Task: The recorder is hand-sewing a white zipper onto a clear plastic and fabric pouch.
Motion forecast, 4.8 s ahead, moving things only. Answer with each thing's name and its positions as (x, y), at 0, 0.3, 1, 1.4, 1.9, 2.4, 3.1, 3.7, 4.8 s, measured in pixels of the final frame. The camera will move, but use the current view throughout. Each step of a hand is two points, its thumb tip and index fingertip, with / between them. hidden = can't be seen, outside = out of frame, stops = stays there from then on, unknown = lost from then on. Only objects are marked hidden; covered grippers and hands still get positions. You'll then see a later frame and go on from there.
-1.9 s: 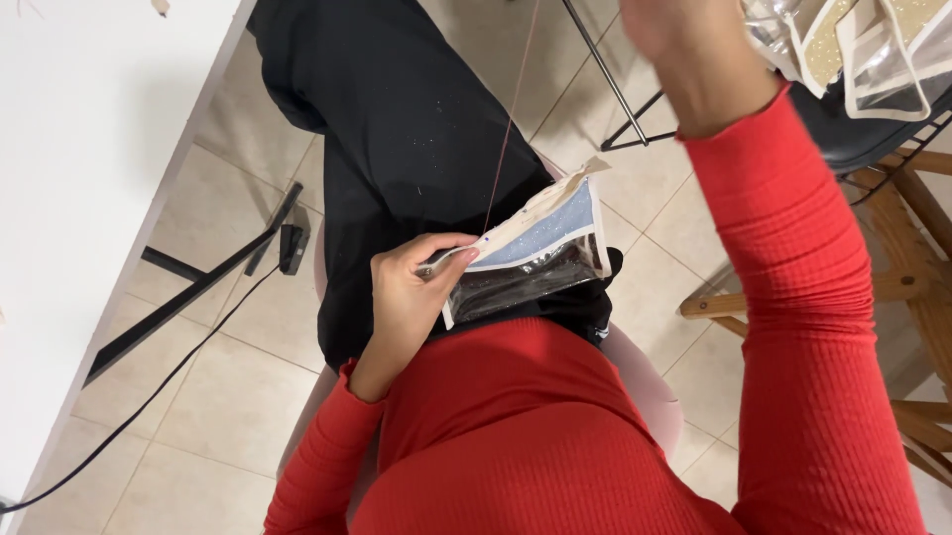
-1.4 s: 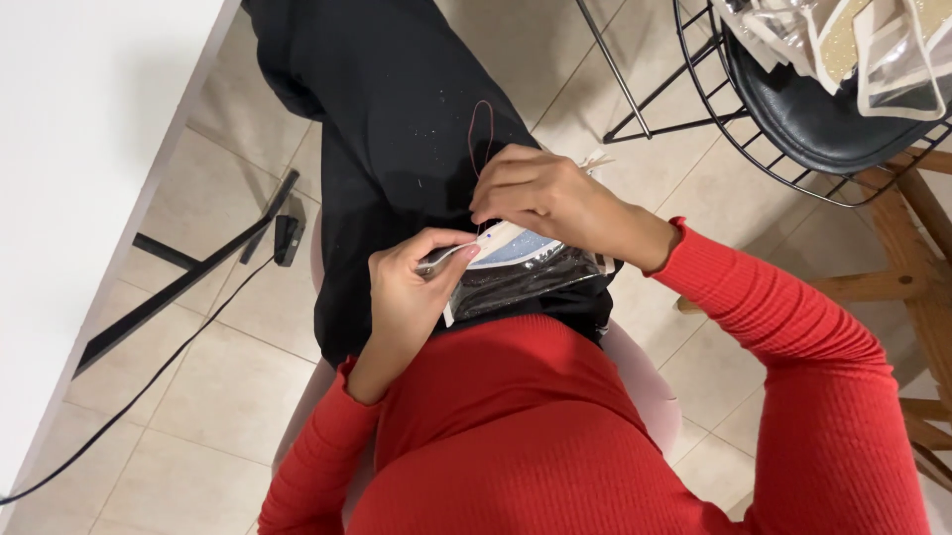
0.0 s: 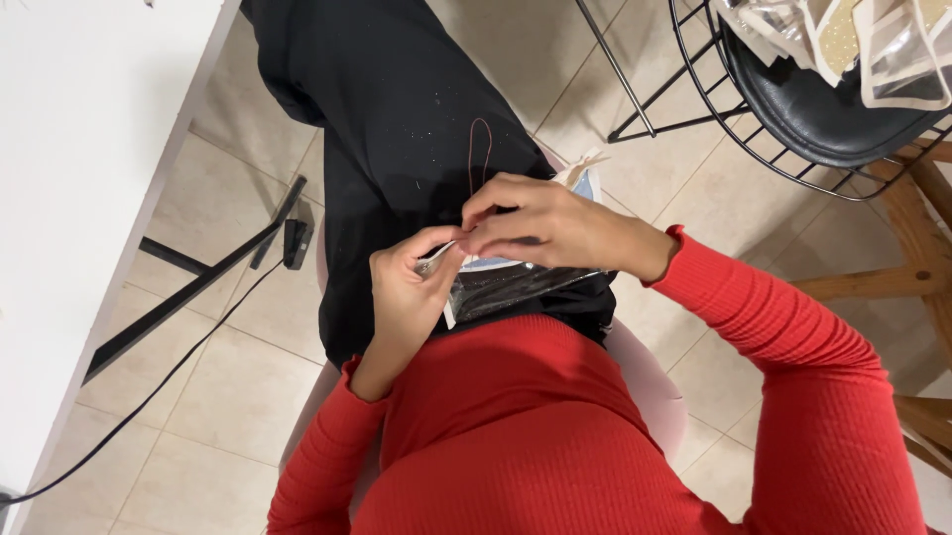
clear and blue pouch with white zipper: (518, 275) (523, 236) (548, 211) (545, 209) (512, 270) (516, 279) (526, 251) (510, 263) (512, 262)
sewing needle with red thread: (460, 241) (464, 243) (472, 247) (470, 244) (475, 249) (463, 242) (462, 108) (484, 227) (482, 233)
left hand: (464, 248)/(471, 245) (458, 237)/(463, 233) (456, 242)/(452, 235) (455, 242)/(453, 239) (468, 258)/(470, 257) (468, 260)/(469, 265) (447, 258)/(447, 255) (453, 251)/(451, 242) (451, 252)/(449, 244)
right hand: (479, 252)/(472, 253) (527, 343)/(519, 343) (484, 261)/(485, 255) (484, 256)/(485, 254) (495, 234)/(492, 224) (456, 238)/(456, 235) (486, 69)/(503, 56) (502, 218)/(493, 223) (499, 229)/(488, 234)

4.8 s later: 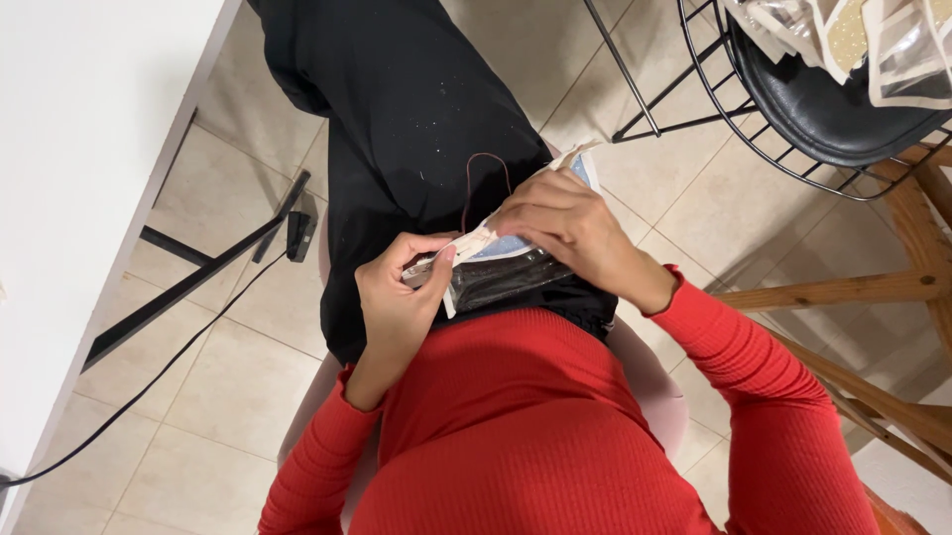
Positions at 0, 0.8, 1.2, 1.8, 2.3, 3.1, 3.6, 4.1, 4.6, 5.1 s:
clear and blue pouch with white zipper: (515, 260) (534, 246) (519, 259) (521, 259) (521, 260) (518, 240) (542, 198) (542, 199) (543, 199) (557, 200)
sewing needle with red thread: (485, 230) (467, 230) (457, 231) (464, 237) (466, 243) (573, 250) (480, 243) (470, 240) (469, 238) (457, 235)
left hand: (454, 249)/(452, 240) (455, 251)/(459, 250) (456, 253)/(458, 249) (457, 254)/(462, 250) (459, 252)/(466, 251) (444, 225)/(450, 229) (452, 236)/(450, 225) (446, 238)/(447, 232) (446, 239)/(447, 232) (462, 252)/(463, 244)
right hand: (502, 226)/(491, 231) (540, 22)/(535, 43) (461, 203)/(455, 221) (463, 217)/(460, 229) (466, 225)/(464, 235) (641, 243)/(632, 253) (492, 249)/(496, 241) (481, 252)/(481, 249) (482, 252)/(481, 249) (472, 256)/(476, 256)

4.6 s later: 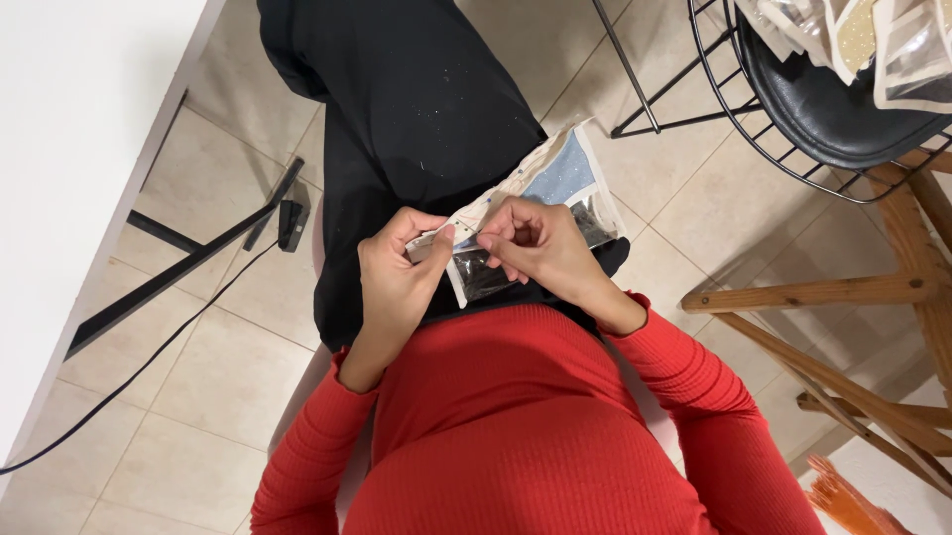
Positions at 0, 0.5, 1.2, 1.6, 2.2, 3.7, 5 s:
clear and blue pouch with white zipper: (546, 193) (561, 195) (537, 244) (534, 241) (525, 259) (532, 267) (525, 229)
sewing needle with red thread: (470, 232) (459, 227) (469, 77) (466, 147) (463, 234) (470, 249) (591, 393)
left hand: (446, 231)/(448, 224) (462, 245)/(464, 237) (454, 248)/(454, 247) (453, 250)/(453, 247) (458, 252)/(460, 247) (463, 256)/(470, 253) (440, 230)/(444, 227)
right hand: (482, 246)/(481, 242) (474, 250)/(477, 249) (472, 37)/(462, 64) (476, 30)/(463, 36) (467, 215)/(456, 227) (470, 231)/(467, 242) (678, 377)/(678, 376)

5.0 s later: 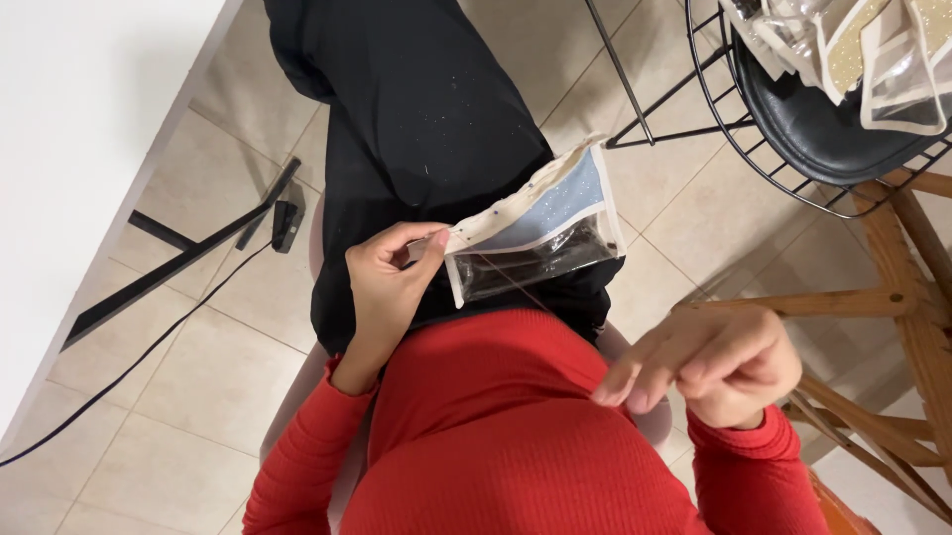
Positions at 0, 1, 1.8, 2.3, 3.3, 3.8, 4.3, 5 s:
clear and blue pouch with white zipper: (530, 233) (557, 208) (555, 206) (517, 273) (517, 266) (520, 271) (524, 275) (532, 220)
sewing needle with red thread: (598, 395) (473, 252) (478, 263) (475, 257) (445, 239) (459, 253) (458, 257) (463, 271)
left hand: (445, 231)/(449, 229) (454, 252)/(451, 240) (461, 260)/(464, 249) (471, 280)/(478, 273) (449, 271)/(455, 262) (448, 269)/(456, 264) (449, 264)/(457, 259) (438, 253)/(443, 247)
right hand: (685, 381)/(685, 380) (488, 263)/(491, 263) (494, 272)/(495, 273) (486, 254)/(486, 243) (453, 208)/(448, 219) (462, 225)/(461, 243) (459, 241)/(456, 258) (509, 286)/(491, 279)

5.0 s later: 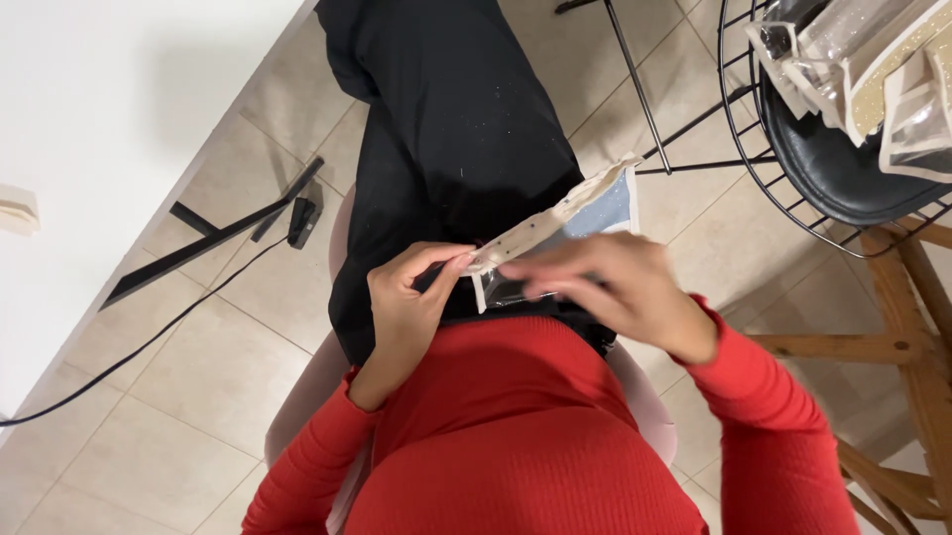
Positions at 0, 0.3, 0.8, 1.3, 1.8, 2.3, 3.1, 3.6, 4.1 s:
clear and blue pouch with white zipper: (561, 230) (559, 249) (582, 243) (586, 246) (585, 247) (585, 242) (603, 228) (560, 267) (541, 268)
sewing needle with red thread: (501, 270) (500, 280) (498, 291) (499, 295) (500, 292) (496, 287) (494, 259) (555, 135) (488, 213)
left hand: (467, 255)/(473, 249) (472, 256)/(474, 248) (480, 267)/(484, 260) (478, 271)/(487, 267) (483, 275)/(486, 273) (486, 279)/(490, 275) (484, 273)/(492, 271) (481, 271)/(489, 269) (477, 265)/(486, 264)
right hand: (544, 287)/(527, 280) (658, 303)/(666, 322) (505, 302)/(512, 307) (509, 307)/(512, 314) (507, 305)/(511, 313) (502, 298)/(508, 308) (512, 272)/(515, 260) (565, 129)/(565, 143) (513, 192)/(500, 204)

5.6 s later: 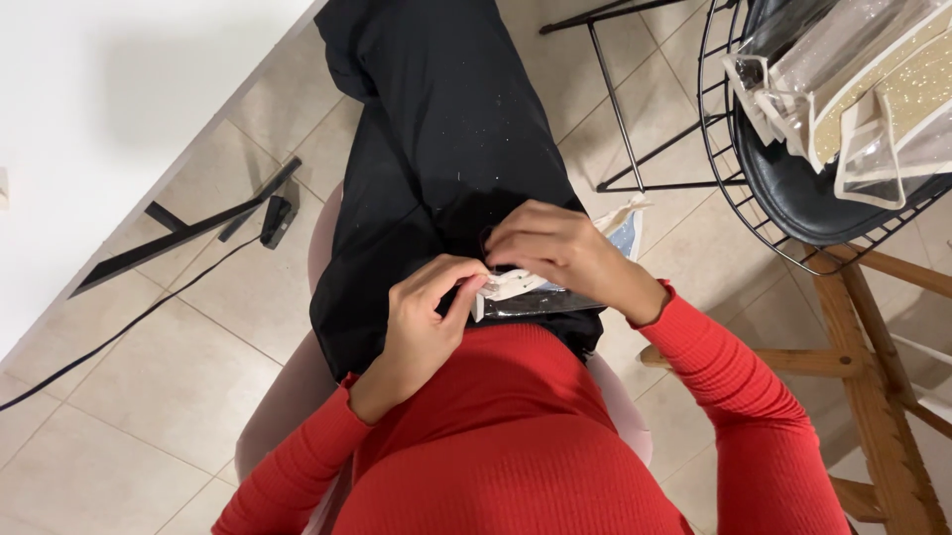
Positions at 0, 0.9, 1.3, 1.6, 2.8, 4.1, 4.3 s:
clear and blue pouch with white zipper: (543, 294) (548, 249) (568, 241) (572, 248) (593, 240) (538, 298) (538, 298)
sewing needle with red thread: (488, 265) (539, 317) (521, 274) (510, 283) (503, 267) hidden hidden
left hand: (485, 272)/(491, 277) (453, 251)/(460, 251) (467, 260)/(473, 259) (476, 270)/(485, 268) (497, 289)/(507, 288) (485, 214)/(505, 228) (484, 202)/(506, 210)
right hand: (495, 256)/(490, 263) (589, 315)/(572, 313) (528, 287)/(526, 282) (521, 287)/(520, 290) (530, 276)/(532, 271) (298, 104)/(299, 93) outside

